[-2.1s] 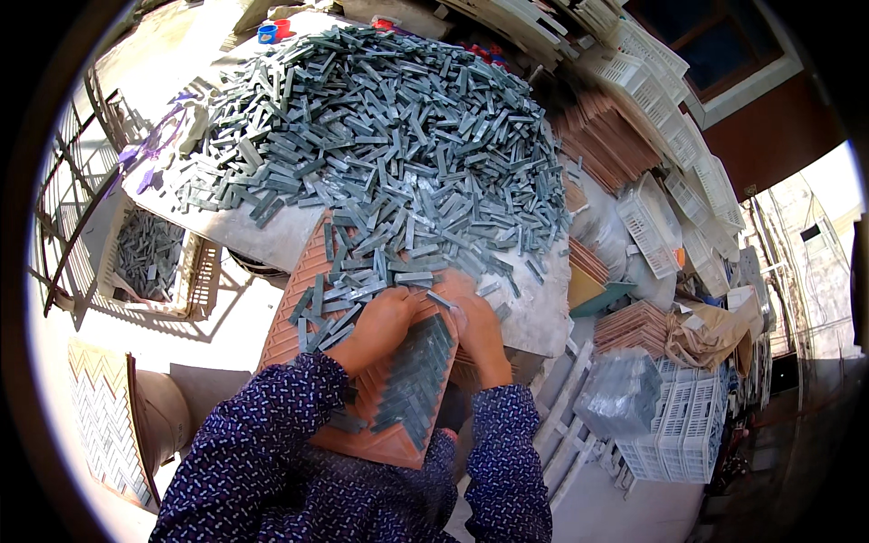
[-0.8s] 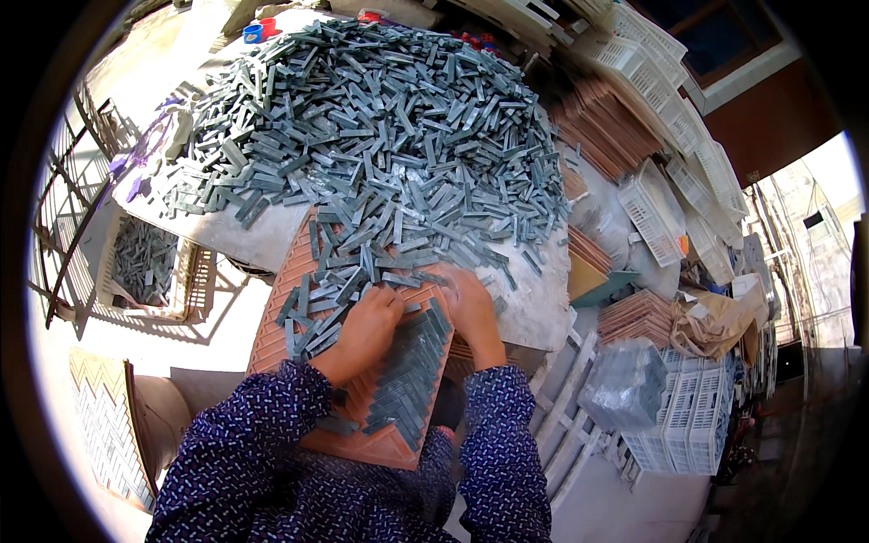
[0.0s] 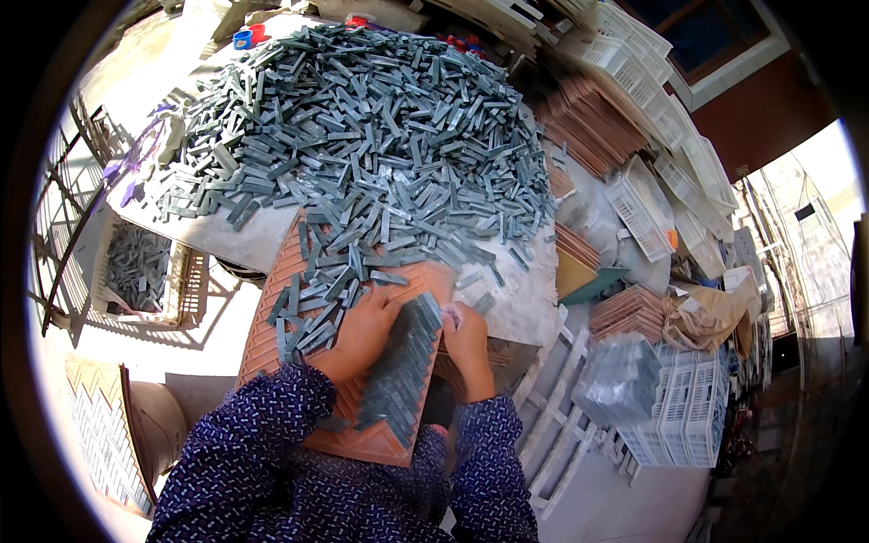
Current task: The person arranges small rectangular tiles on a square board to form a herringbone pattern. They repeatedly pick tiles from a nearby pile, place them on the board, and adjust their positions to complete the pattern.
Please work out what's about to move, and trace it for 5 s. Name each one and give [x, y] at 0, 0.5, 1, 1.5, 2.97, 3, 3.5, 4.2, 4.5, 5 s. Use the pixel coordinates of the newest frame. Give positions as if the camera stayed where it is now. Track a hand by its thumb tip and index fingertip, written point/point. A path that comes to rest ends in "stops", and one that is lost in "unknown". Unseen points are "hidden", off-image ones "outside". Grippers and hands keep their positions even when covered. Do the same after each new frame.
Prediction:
gray-green rectangular tile: [390, 278] [390, 278] [390, 279] [438, 295] hidden hidden hidden hidden hidden hidden
gray-green rectangular tile: hidden hidden hidden hidden hidden hidden [390, 263] [407, 289] [409, 288] hidden
left hand: [387, 317]/[392, 311] [391, 317]/[397, 307] [389, 319]/[405, 302] [391, 322]/[400, 309] [385, 310]/[384, 307] [384, 311]/[383, 307] [386, 314]/[391, 303] [384, 306]/[387, 298] [384, 304]/[389, 294] [346, 301]/[353, 290]
right hand: [445, 315]/[445, 308] [439, 315]/[442, 308] [410, 288]/[412, 279] [453, 300]/[453, 293] [411, 299]/[408, 285] [411, 297]/[409, 284] [407, 272]/[404, 255] [419, 286]/[417, 275] [415, 288]/[421, 277] [412, 293]/[409, 280]

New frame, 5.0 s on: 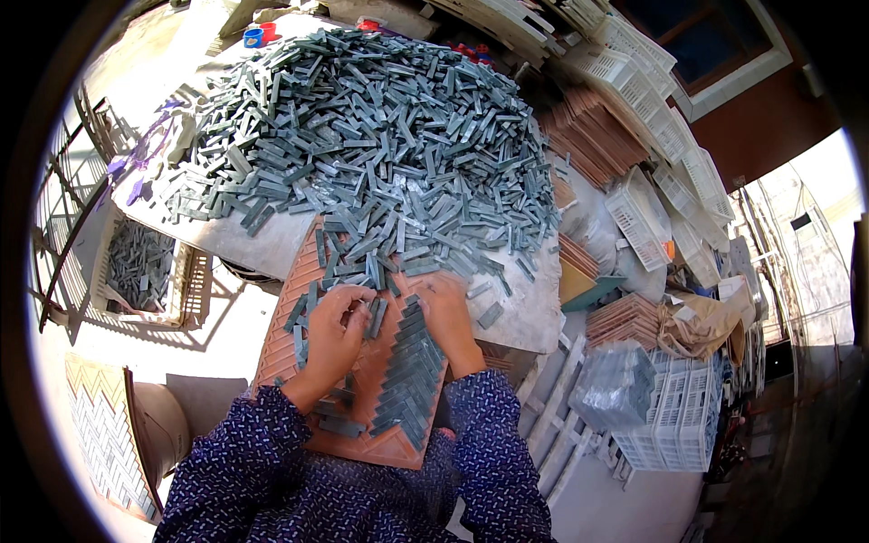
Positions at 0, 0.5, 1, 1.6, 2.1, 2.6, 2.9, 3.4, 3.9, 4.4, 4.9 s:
gray-green rectangular tile: hidden hidden [415, 269] [432, 284] [420, 293] stops
gray-green rectangular tile: hidden hidden [341, 429] [341, 429] [341, 429] [341, 429] [341, 429] [341, 429] [383, 417] [357, 427] [353, 419]
left hand: [359, 309]/[366, 298] [363, 334]/[362, 314] [106, 257]/[113, 251] [181, 343]/[186, 342] [195, 341]/[199, 337] [208, 339]/[213, 334] [219, 341]/[225, 336] [309, 414]/[313, 403] [324, 439]/[337, 424] [287, 418]/[291, 405] [293, 429]/[293, 418]
right hand: [420, 300]/[418, 287] [389, 320]/[386, 306] [436, 280]/[436, 260] [454, 275]/[448, 271] [439, 282]/[443, 278] [415, 301]/[433, 284] [420, 296]/[437, 284] [352, 397]/[353, 382] [388, 430]/[396, 419] [365, 441]/[372, 433] [357, 431]/[366, 421]

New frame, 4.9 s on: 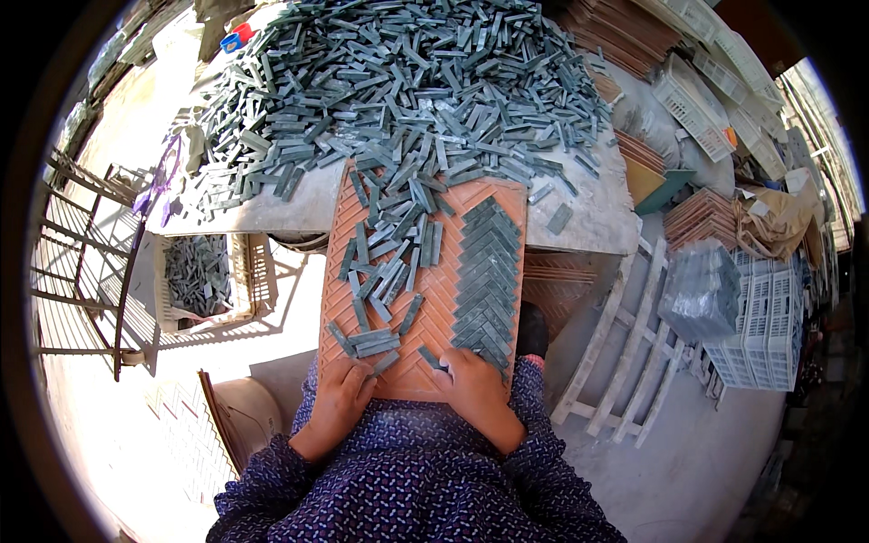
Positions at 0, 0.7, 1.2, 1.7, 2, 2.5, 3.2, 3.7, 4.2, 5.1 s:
gray-green rectangular tile: [410, 314] [410, 314] [411, 319] [429, 338] [426, 339] [432, 346] [440, 356] stops
gray-green rectangular tile: [386, 362] [398, 357] [409, 349] stops
gray-green rectangular tile: [371, 337] [371, 337] [371, 337] [371, 337] [371, 337] [379, 334] [433, 329] [433, 329] [435, 335] [440, 344]
gray-green rectangular tile: [377, 348] [377, 348] [377, 348] [377, 348] [377, 348] [382, 345] [387, 349] [391, 353] [410, 338] [403, 342]
left hand: [370, 381]/[369, 370] [378, 369]/[383, 358] [391, 365]/[395, 350] [373, 350]/[374, 329] [366, 348]/[365, 329] [362, 348]/[363, 339] [375, 364]/[377, 345] [385, 368]/[382, 352] [396, 352]/[398, 335] [360, 355]/[361, 336]
right hand: [439, 371]/[447, 360] [433, 370]/[439, 356] [431, 322]/[425, 311] [431, 349]/[434, 330] [431, 351]/[424, 326] [414, 351]/[404, 327] [446, 336]/[446, 323] [437, 342]/[439, 324] [431, 344]/[430, 322] [416, 328]/[413, 321]

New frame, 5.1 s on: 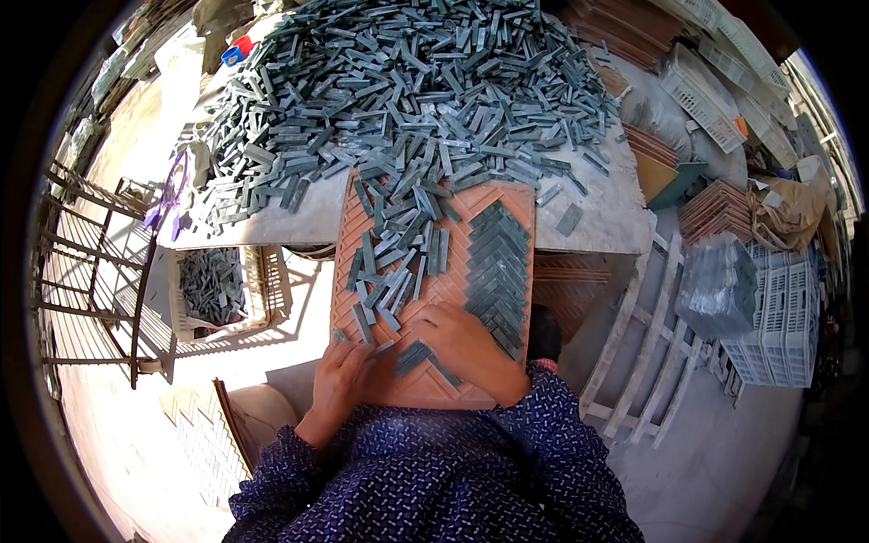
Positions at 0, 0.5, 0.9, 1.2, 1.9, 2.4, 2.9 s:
gray-green rectangular tile: [388, 319] [388, 319] [388, 319] [388, 319] [442, 307] [439, 320] [440, 322]
gray-green rectangular tile: [382, 349] [408, 337] [407, 337] [411, 336] stops
left hand: [370, 363]/[371, 344] [395, 354]/[394, 337] [395, 353]/[393, 337] [398, 353]/[398, 339] [398, 319]/[400, 292] [393, 318]/[394, 300] [400, 328]/[396, 321]
right hand: [425, 336]/[422, 329] [465, 352]/[465, 342] [467, 354]/[467, 344] [466, 351]/[467, 342] [457, 322]/[458, 306] [450, 339]/[451, 325] [446, 332]/[443, 316]

